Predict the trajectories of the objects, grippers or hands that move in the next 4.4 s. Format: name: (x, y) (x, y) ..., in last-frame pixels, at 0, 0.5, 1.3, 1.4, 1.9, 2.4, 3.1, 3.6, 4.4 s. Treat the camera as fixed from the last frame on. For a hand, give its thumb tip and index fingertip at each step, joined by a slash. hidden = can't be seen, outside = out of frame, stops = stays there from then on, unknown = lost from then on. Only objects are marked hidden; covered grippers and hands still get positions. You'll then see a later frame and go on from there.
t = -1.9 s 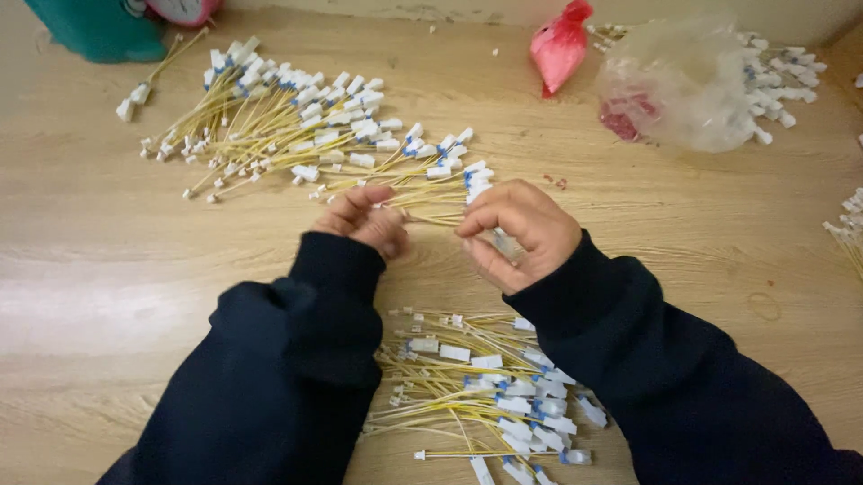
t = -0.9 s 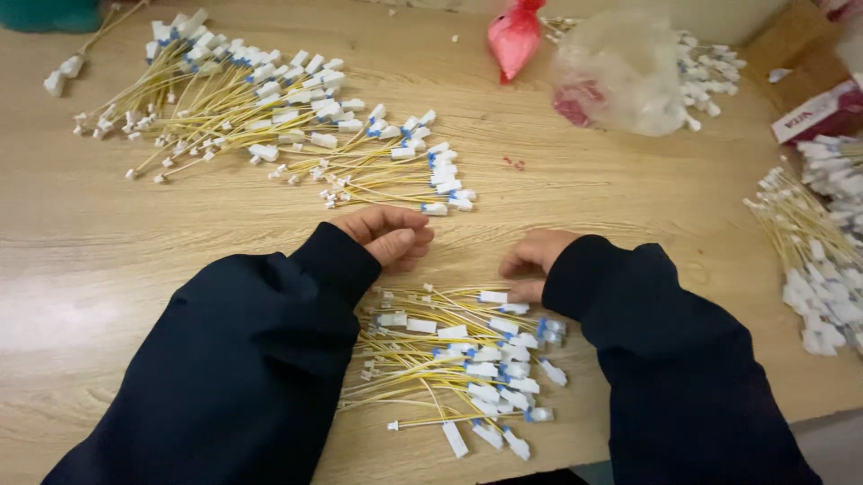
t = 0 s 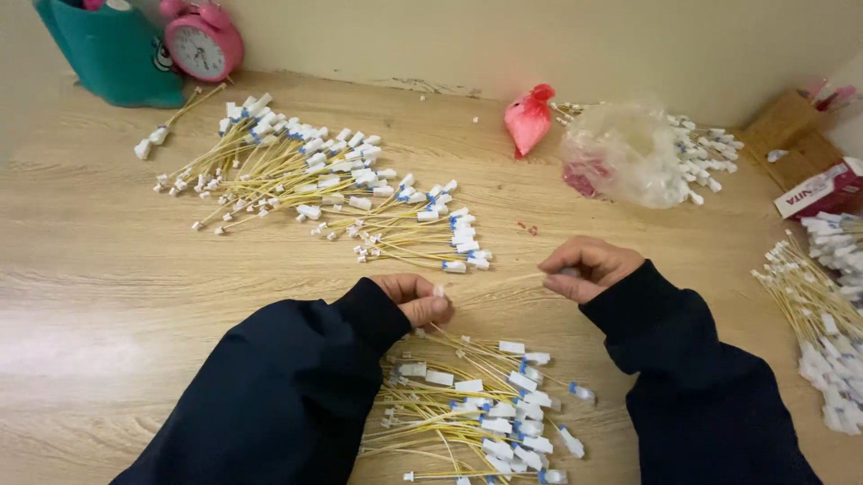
yellow wire with white connectors: (510, 279) (504, 279) (496, 280) (493, 281) (479, 296) (473, 275) (482, 299) (460, 295) (447, 296)
left hand: (448, 306)/(449, 298) (434, 288)/(439, 275) (426, 282)/(426, 269) (425, 282)/(426, 269) (426, 291)/(428, 280) (424, 292)/(425, 279) (428, 293)/(428, 282) (440, 298)/(446, 289) (440, 293)/(442, 295)
right hand: (545, 283)/(548, 269) (538, 278)/(544, 269) (523, 285)/(528, 273) (521, 285)/(524, 271) (543, 267)/(541, 255) (550, 237)/(535, 233) (536, 246)/(541, 243) (458, 285)/(463, 284) (440, 285)/(448, 284)

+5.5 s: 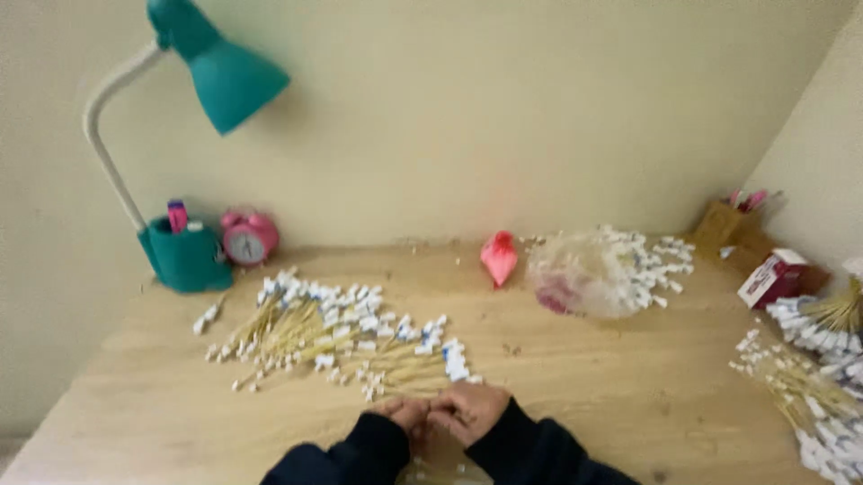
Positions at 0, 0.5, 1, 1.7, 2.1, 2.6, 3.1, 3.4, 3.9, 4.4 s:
yellow wire with white connectors: hidden hidden hidden (443, 442) (446, 427) (452, 413) (446, 426) (446, 429) (451, 423) (453, 425)
right hand: (431, 416)/(435, 416) (437, 433)/(433, 434) (439, 431)/(434, 424) (444, 424)/(439, 420) (445, 424)/(437, 417) (456, 414)/(450, 405) (444, 426)/(442, 422) stops

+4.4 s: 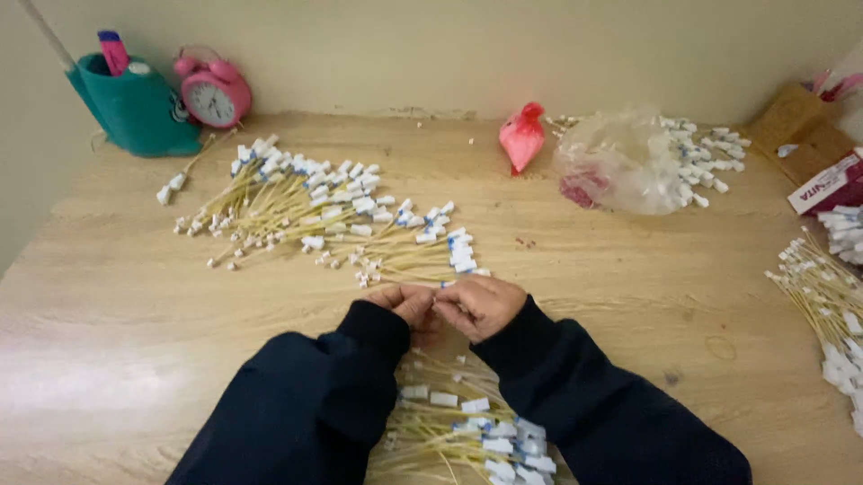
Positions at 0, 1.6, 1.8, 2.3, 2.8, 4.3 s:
yellow wire with white connectors: (445, 302) (444, 298) hidden hidden hidden (464, 293)
left hand: (431, 291)/(432, 299) (430, 288)/(429, 300) (426, 296)/(419, 311) (417, 290)/(428, 284) (414, 295)/(422, 302) (433, 287)/(432, 292)

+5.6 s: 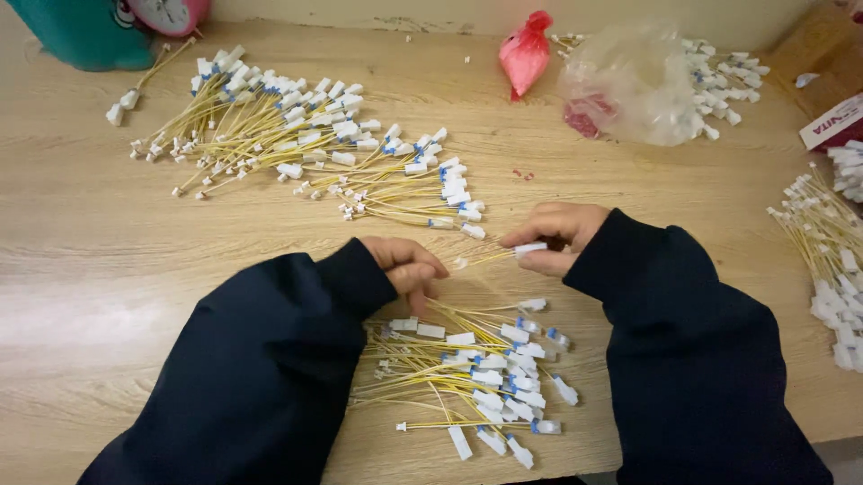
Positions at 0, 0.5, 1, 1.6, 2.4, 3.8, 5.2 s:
yellow wire with white connectors: (502, 253) (439, 237) (387, 195) stops
yellow wire with white connectors: (485, 309) (483, 313) (481, 260) (480, 202) (480, 228) (452, 224) (456, 225)
left hand: (435, 270)/(445, 273) (408, 293)/(417, 289) (340, 231)/(343, 214) (392, 208)/(399, 200) (398, 220)/(406, 217) (393, 228)/(393, 229) (396, 230)/(397, 230)
right hand: (518, 256)/(508, 236) (473, 243)/(477, 234) (425, 198)/(429, 189) (518, 210)/(528, 198) (526, 228)/(519, 229) (550, 179)/(545, 169) (540, 184)/(537, 180)

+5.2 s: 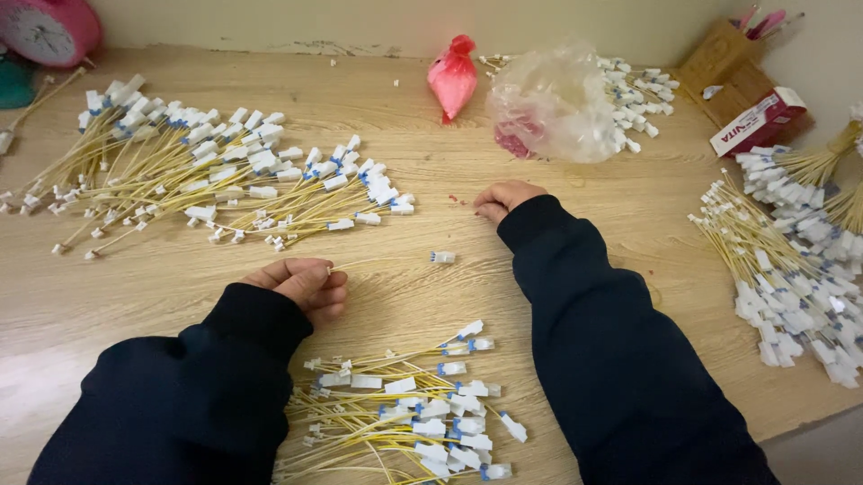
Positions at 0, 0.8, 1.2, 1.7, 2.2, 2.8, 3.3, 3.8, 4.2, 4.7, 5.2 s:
yellow wire with white connectors: (391, 260) (390, 263) (373, 281) (367, 287) (380, 282) (365, 288) (371, 290) (375, 273) (375, 277) stops
left hand: (326, 270)/(328, 269) (327, 274)/(328, 272) (345, 278)/(348, 270) (356, 282)/(360, 279) (352, 281)/(355, 277) (349, 278)/(352, 280) (349, 279)/(353, 276) (342, 270)/(342, 257) (348, 272)/(351, 274) stops
right hand: (478, 206)/(475, 202) (473, 220)/(477, 221) (384, 261)/(384, 255) (354, 286)/(349, 285) (363, 277)/(355, 272) (351, 283)/(341, 279) (352, 284)/(339, 282) (359, 276)/(357, 272) (354, 276)/(353, 276) (356, 272)/(348, 282) (352, 278)/(347, 278)

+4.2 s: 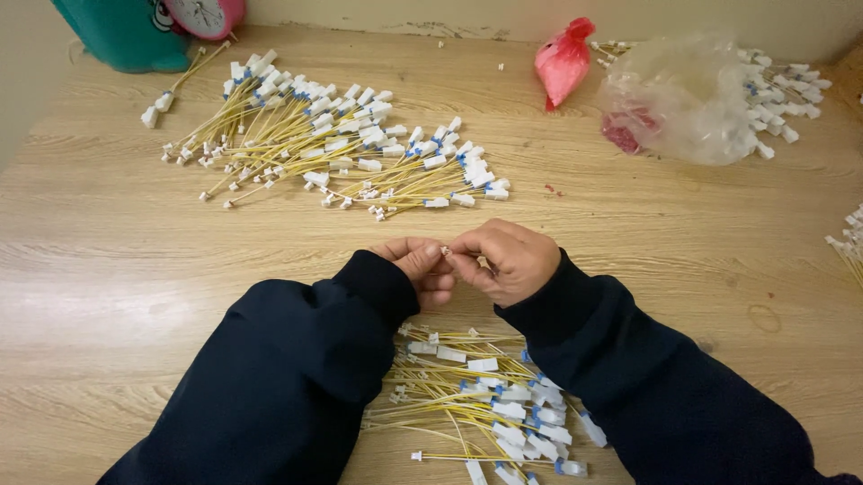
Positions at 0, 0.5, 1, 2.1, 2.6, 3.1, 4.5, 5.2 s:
right hand: (451, 251)/(450, 251) (456, 248)/(449, 255) (451, 253)/(447, 252) (454, 250)/(450, 245) (457, 249)/(452, 250) (458, 251)/(448, 246) (456, 248)/(451, 239) (462, 241)/(458, 232)

